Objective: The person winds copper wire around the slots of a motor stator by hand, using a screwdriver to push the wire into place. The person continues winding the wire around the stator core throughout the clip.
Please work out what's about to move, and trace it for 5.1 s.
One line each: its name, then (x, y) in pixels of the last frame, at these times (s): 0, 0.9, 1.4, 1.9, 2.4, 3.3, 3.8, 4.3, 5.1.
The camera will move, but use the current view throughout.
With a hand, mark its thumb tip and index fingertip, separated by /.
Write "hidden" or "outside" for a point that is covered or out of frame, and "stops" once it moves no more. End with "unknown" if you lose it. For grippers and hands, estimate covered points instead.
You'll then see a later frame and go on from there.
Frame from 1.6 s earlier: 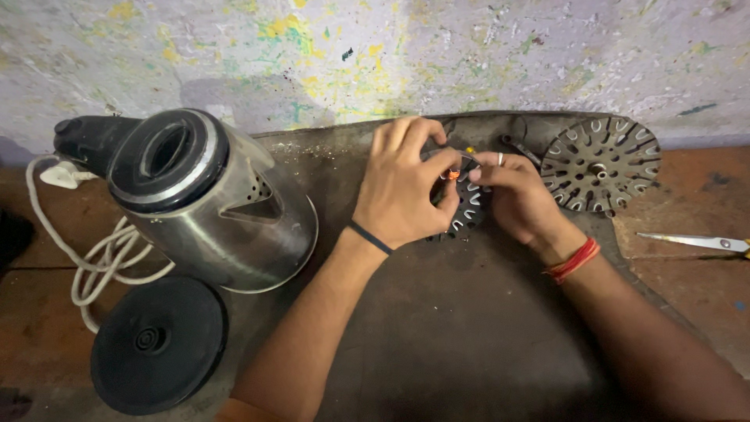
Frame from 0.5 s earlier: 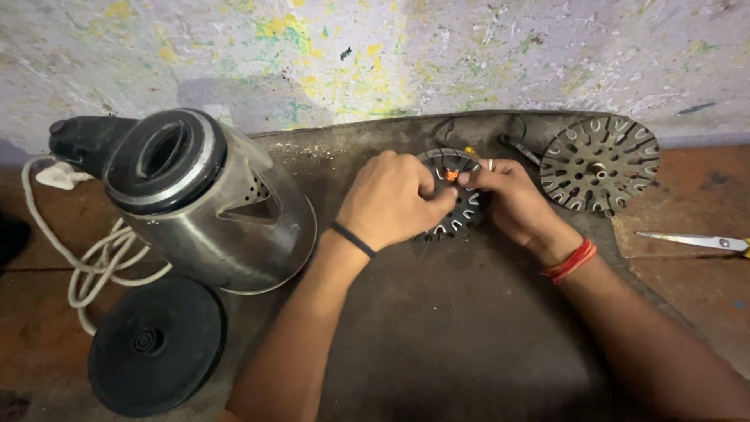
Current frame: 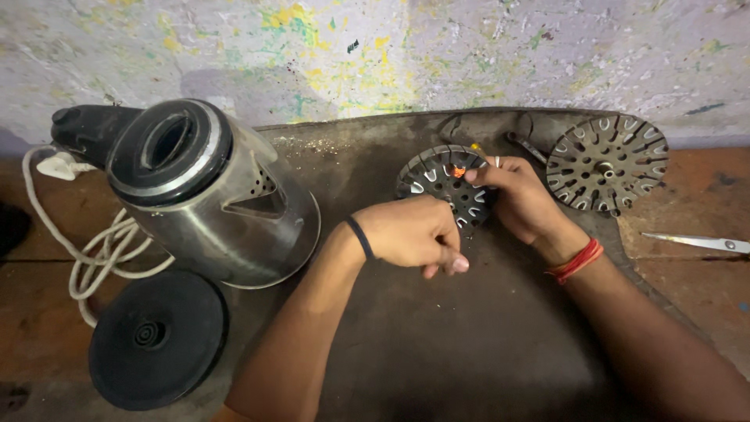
yellow-handled screwdriver: (478, 150) (478, 150) (478, 150) (478, 150) (505, 201) (610, 149) (595, 146) (590, 154) (550, 221)
thin copper wire: (452, 207) (426, 245) (429, 236) (430, 263) (430, 291) stops
left hand: (464, 268)/(447, 271) (441, 151)/(440, 127) (450, 172)/(458, 145) (438, 159)/(450, 155) (443, 173)/(440, 156) (440, 172)/(429, 156) stops
right hand: (473, 176)/(464, 176) (441, 247)/(431, 235) (430, 309)/(406, 291) (439, 341)/(421, 317) (508, 203)/(528, 202) (540, 151)/(555, 142) (536, 146)/(543, 147) (533, 152)/(530, 149) (489, 195)/(503, 188)

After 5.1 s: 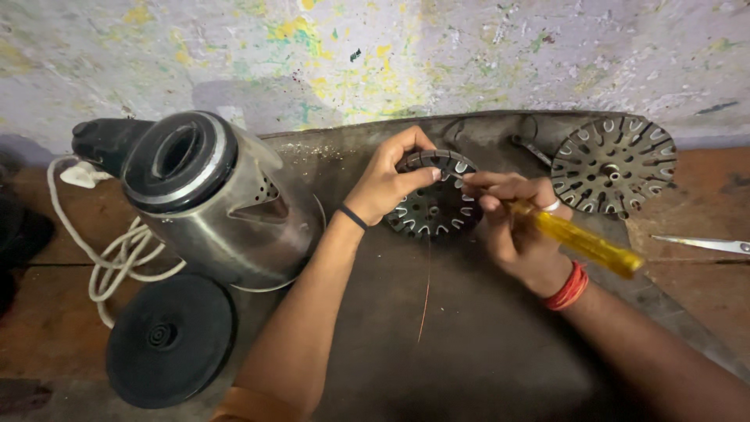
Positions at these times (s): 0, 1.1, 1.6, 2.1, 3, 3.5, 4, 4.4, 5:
black slotted motor stator: (432, 197) (434, 196) (433, 197) (436, 198) (448, 198) stops
yellow-handled screwdriver: (548, 223) (505, 253) (498, 251) (511, 238) (604, 172) (595, 138) (558, 225) (593, 184) (601, 193)
left hand: (438, 176)/(430, 161) (439, 175)/(430, 159) (441, 177)/(436, 161) (445, 177)/(443, 159) (442, 171)/(457, 156) (443, 168)/(454, 134) (446, 167)/(455, 151) (454, 177)/(454, 151) (455, 177)/(451, 153)
right hand: (486, 197)/(500, 190) (463, 203)/(476, 207) (461, 195)/(472, 202) (467, 191)/(483, 199) (541, 150)/(551, 155) (511, 141)/(506, 148) (485, 184)/(490, 187) (509, 164)/(506, 170) (527, 168)/(524, 174)

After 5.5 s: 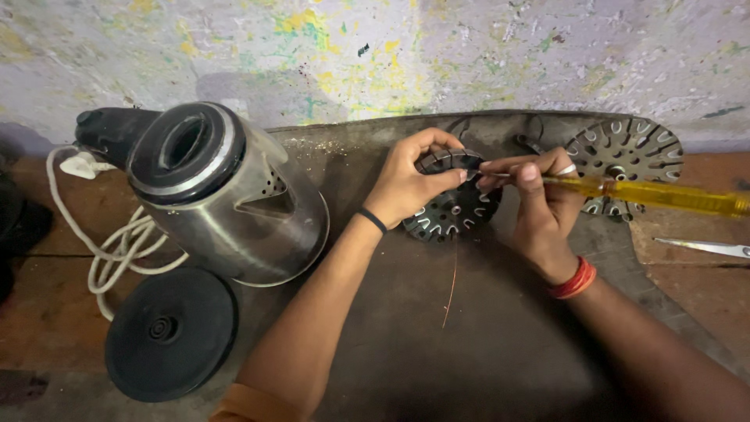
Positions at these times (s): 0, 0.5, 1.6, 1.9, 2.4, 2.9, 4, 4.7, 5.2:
yellow-handled screwdriver: (609, 188) (599, 191) (504, 136) stops
thin copper wire: (454, 275) (454, 275) (454, 275) (441, 275) (421, 274) (472, 186) (433, 212) (431, 207) (427, 203)
left hand: (464, 176)/(461, 153) (462, 177)/(459, 153) (444, 154)/(455, 153) (447, 159)/(456, 151) (449, 170)/(461, 143) (478, 191)/(477, 170) (457, 155)/(457, 145) (436, 158)/(464, 136) (438, 179)/(465, 145)
right hand: (531, 163)/(526, 173) (520, 164)/(519, 173) (476, 202)/(439, 176) (460, 210)/(444, 192) (442, 267)/(431, 259) (487, 165)/(500, 163) (497, 175)/(487, 152) (477, 181)/(468, 141) (479, 175)/(470, 147)

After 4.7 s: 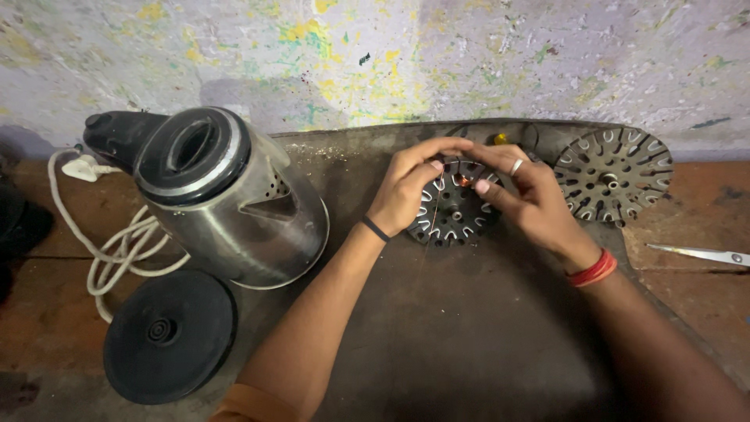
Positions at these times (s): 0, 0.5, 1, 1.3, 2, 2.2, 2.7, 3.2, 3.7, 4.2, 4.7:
thin copper wire: (435, 213) (430, 209) (446, 208) (450, 206) (456, 210) (456, 215) (453, 219) (456, 211) (446, 228) (440, 237) (438, 245)
left hand: (439, 166)/(466, 145) (440, 186)/(467, 154) (458, 183)/(465, 148) (464, 182)/(467, 155) (452, 174)/(450, 166) (458, 166)/(450, 173) (464, 189)/(448, 175) (467, 194)/(464, 163) (464, 190)/(465, 170) (459, 182)/(460, 172) (459, 184)/(462, 172)
right hand: (478, 188)/(470, 150) (480, 184)/(471, 155) (478, 183)/(471, 154) (477, 182)/(468, 157) (477, 182)/(467, 179) (481, 175)/(471, 180) (502, 157)/(505, 179) (432, 249)/(453, 263) (425, 280)/(444, 288) (425, 302)/(443, 306) (425, 334)/(445, 331)

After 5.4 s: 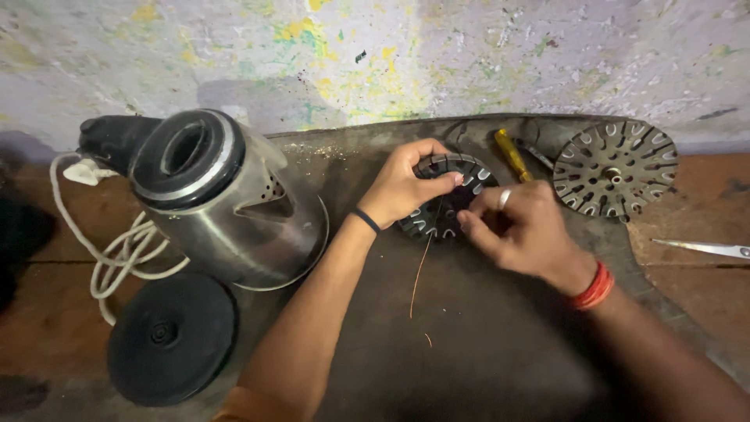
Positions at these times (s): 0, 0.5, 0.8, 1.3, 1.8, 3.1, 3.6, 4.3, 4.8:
black slotted motor stator: (449, 199) (448, 200) (449, 200) (452, 201) (449, 202) (459, 207) (460, 208) (462, 211) (457, 203)
thin copper wire: (420, 270) (414, 263) (437, 227) (428, 241) (419, 256) (472, 202) (476, 187) (483, 183) (450, 230)
left hand: (460, 179)/(453, 170) (445, 161)/(447, 171) (447, 161)/(456, 160) (451, 168)/(465, 166) (446, 163)/(462, 158) (475, 198)/(473, 163) (475, 203)/(469, 170) (471, 197)/(478, 172) (460, 183)/(454, 173)
right hand: (461, 218)/(472, 223) (461, 215)/(445, 197) (450, 230)/(452, 223) (455, 299)/(449, 298) (461, 214)/(457, 201) (486, 170)/(489, 164) (489, 167)/(494, 162) (493, 164)/(490, 168) (496, 156)/(495, 164)

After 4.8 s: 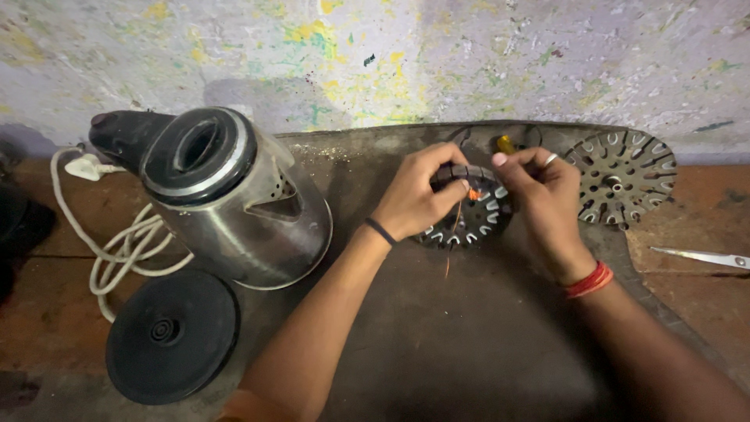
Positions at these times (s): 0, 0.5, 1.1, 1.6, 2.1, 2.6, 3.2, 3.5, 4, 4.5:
thin copper wire: (455, 232) (449, 233) (443, 239) (444, 229) (435, 241) (427, 243) (442, 257) (430, 300) (438, 260) (451, 229)
left hand: (466, 186)/(460, 176) (458, 181)/(478, 147) (460, 178)/(474, 160) (460, 180)/(472, 164) (472, 191)/(475, 159) (463, 187)/(466, 159) (458, 173)/(467, 163) (464, 174)/(471, 165) (460, 160)/(469, 161) (449, 178)/(468, 162)
right hand: (501, 160)/(500, 168) (469, 199)/(489, 219) (443, 237)/(440, 249) (435, 250)/(451, 274) (425, 312)/(432, 313) (440, 254)/(446, 247) (458, 249)/(468, 245) (460, 312)/(449, 308) (475, 229)/(456, 216) (468, 213)/(478, 203)

